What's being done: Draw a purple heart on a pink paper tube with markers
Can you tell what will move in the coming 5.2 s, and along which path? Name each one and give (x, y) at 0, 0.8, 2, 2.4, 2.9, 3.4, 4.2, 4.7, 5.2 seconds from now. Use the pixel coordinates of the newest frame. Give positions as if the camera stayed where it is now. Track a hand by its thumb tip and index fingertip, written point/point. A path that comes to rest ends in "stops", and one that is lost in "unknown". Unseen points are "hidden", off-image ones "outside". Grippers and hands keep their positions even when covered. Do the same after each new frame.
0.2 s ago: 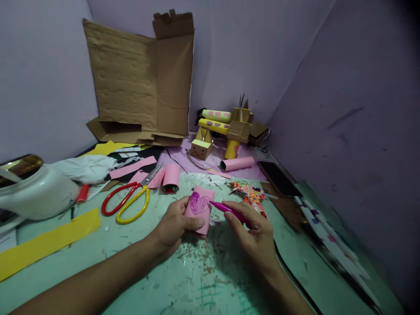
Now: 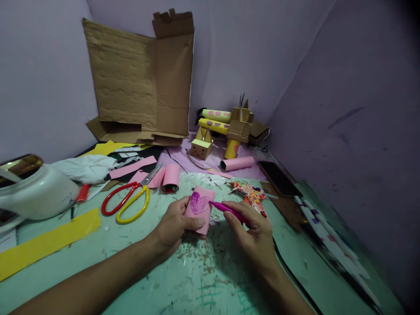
purple marker: (228, 211) (227, 217) (229, 213) (228, 220) (230, 222) (226, 223) (220, 227) (223, 225) (228, 219)
right hand: (227, 212)/(220, 205) (224, 214)/(218, 210) (228, 212)/(221, 209) (223, 217)/(217, 213) (223, 218)/(218, 213) (221, 221)/(215, 216) (215, 225)/(208, 218) (217, 223)/(210, 217) (223, 218)/(217, 211)

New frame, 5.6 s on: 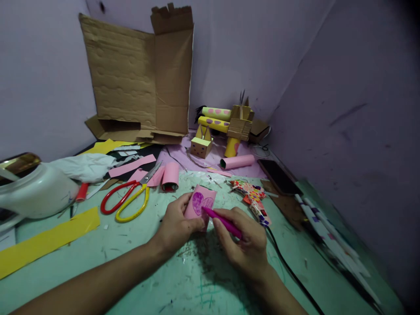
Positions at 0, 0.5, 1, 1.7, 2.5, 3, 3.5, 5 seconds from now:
purple marker: (222, 221) (225, 219) (230, 216) (232, 216) (231, 216) (234, 217) (234, 218) (253, 212)
right hand: (218, 219)/(213, 213) (220, 216)/(215, 209) (224, 213)/(220, 207) (226, 213)/(222, 207) (224, 213)/(220, 207) (228, 213)/(223, 208) (227, 215)/(223, 210) (244, 208)/(241, 201)

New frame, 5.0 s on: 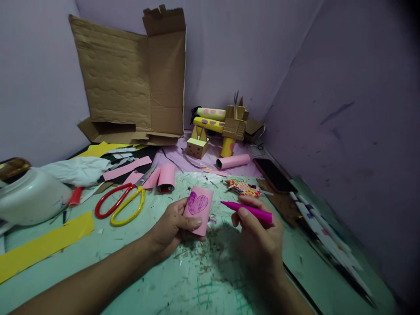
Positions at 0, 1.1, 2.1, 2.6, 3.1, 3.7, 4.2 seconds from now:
purple marker: (248, 211) (233, 209) (232, 213) (231, 213) (230, 216) (226, 220) (228, 218)
right hand: (239, 207)/(236, 201) (227, 208)/(221, 204) (225, 212)/(218, 208) (224, 212)/(218, 206) (223, 215)/(216, 208) (219, 219)/(212, 214) (220, 217)/(214, 213)

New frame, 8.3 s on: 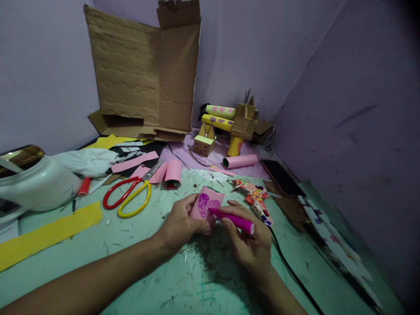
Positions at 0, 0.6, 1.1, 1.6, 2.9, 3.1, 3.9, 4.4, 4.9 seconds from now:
left hand: (215, 230)/(213, 206) (213, 226)/(211, 203) (210, 222)/(206, 204) stops

